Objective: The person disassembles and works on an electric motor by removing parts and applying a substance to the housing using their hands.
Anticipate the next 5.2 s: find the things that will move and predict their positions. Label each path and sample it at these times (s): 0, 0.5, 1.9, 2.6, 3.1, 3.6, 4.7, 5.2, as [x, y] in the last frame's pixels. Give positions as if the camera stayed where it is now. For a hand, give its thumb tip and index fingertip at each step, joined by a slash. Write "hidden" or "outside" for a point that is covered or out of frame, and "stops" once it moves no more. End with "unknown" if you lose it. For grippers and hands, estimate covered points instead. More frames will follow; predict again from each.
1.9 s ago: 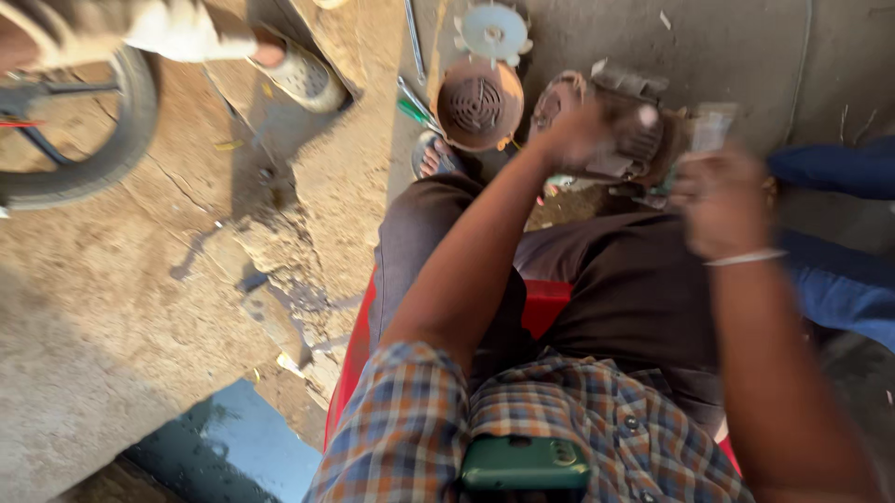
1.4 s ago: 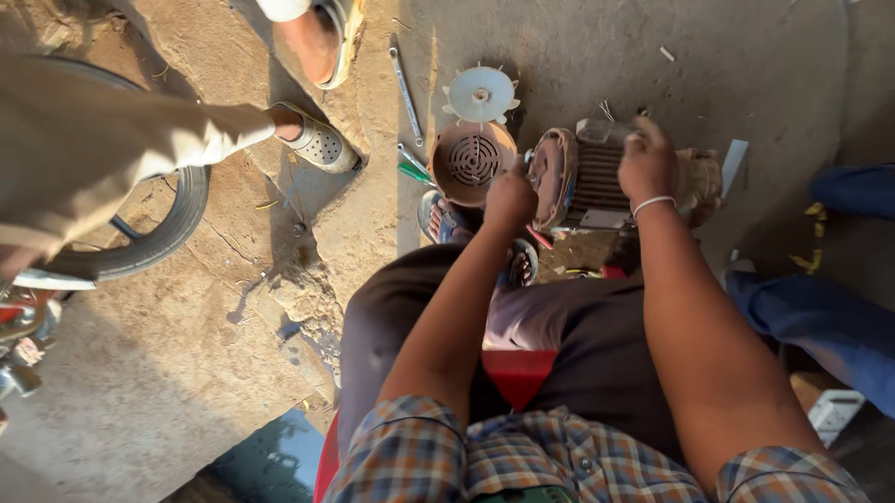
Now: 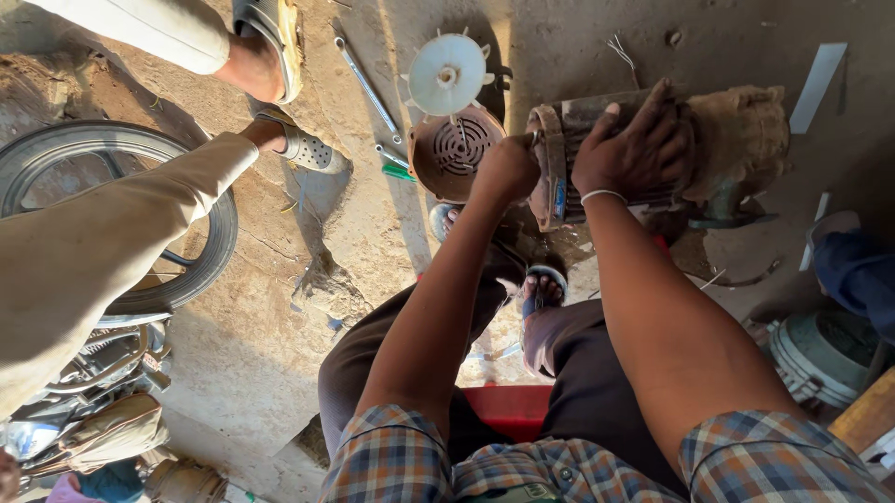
left hand: [530, 152]/[540, 138] [536, 157]/[537, 124] [528, 151]/[527, 139] [568, 167]/[550, 157] [577, 162]/[595, 130] [570, 150]/[546, 147] [528, 146]/[517, 146] [527, 158]/[516, 150]

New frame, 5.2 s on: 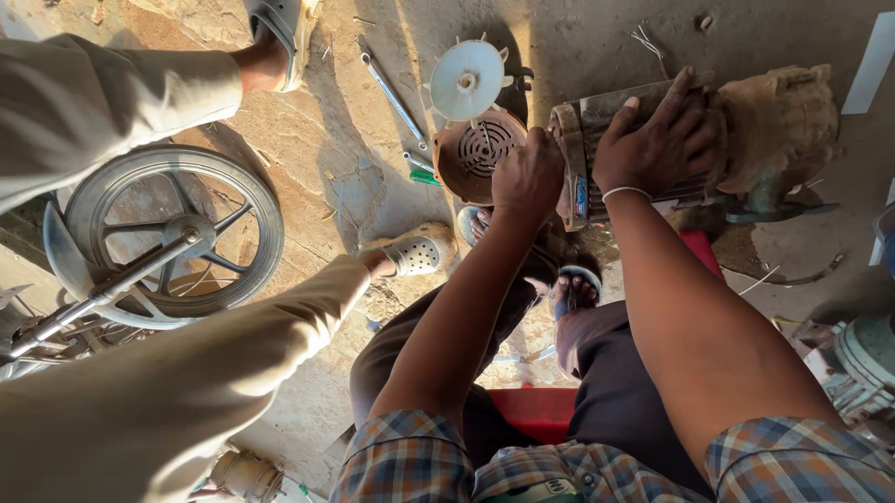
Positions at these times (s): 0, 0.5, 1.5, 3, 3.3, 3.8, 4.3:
small silver wrench: [548, 133] hidden hidden hidden hidden hidden [502, 210]
left hand: [549, 157]/[538, 148] [567, 159]/[558, 156] [581, 139]/[583, 94] [564, 122]/[558, 105] [499, 170]/[486, 132] [497, 230]/[496, 207] [483, 218]/[496, 197]
right hand: [636, 101]/[695, 67] [630, 100]/[692, 63] [627, 105]/[672, 75] [599, 121]/[656, 80] [600, 122]/[656, 77] [567, 178]/[581, 157] [514, 208]/[516, 206]

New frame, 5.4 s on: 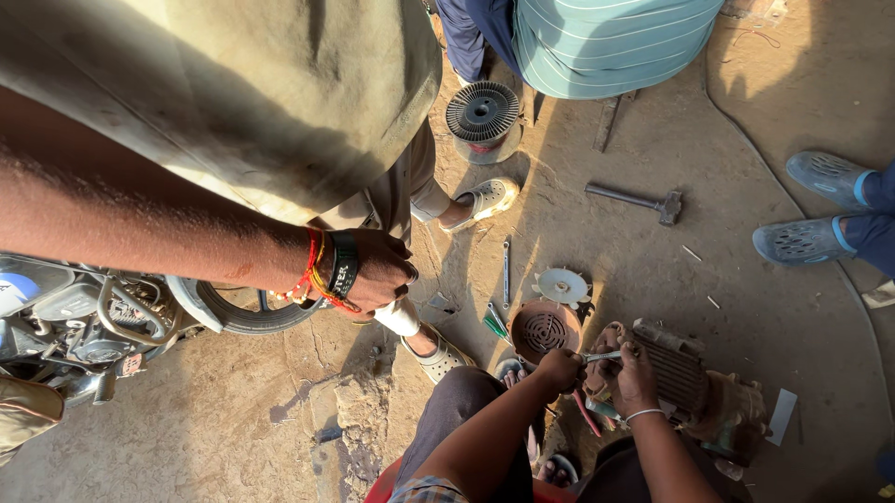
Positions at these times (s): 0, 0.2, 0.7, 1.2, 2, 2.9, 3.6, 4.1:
rusty ribbed electric motor with pump housing: [674, 380] [674, 380] [674, 380] [645, 391] [620, 377] [608, 366] [613, 372] [612, 372]
small silver wrench: [598, 356] [603, 356] [617, 379] [659, 345] [633, 349] [632, 360] [615, 352] [585, 339]
left hand: [580, 356]/[584, 368] [583, 359]/[587, 372] [603, 381]/[605, 385] [640, 411]/[600, 371] [642, 397]/[598, 360] [643, 400]/[624, 362] [639, 402]/[604, 360] [641, 400]/[612, 366]
right hand: [625, 343]/[618, 340] [626, 345]/[621, 343] [634, 351]/[629, 351] [679, 333]/[687, 333] [642, 335]/[642, 337] [658, 323]/[655, 338] [605, 336]/[605, 343] [589, 336]/[584, 331]

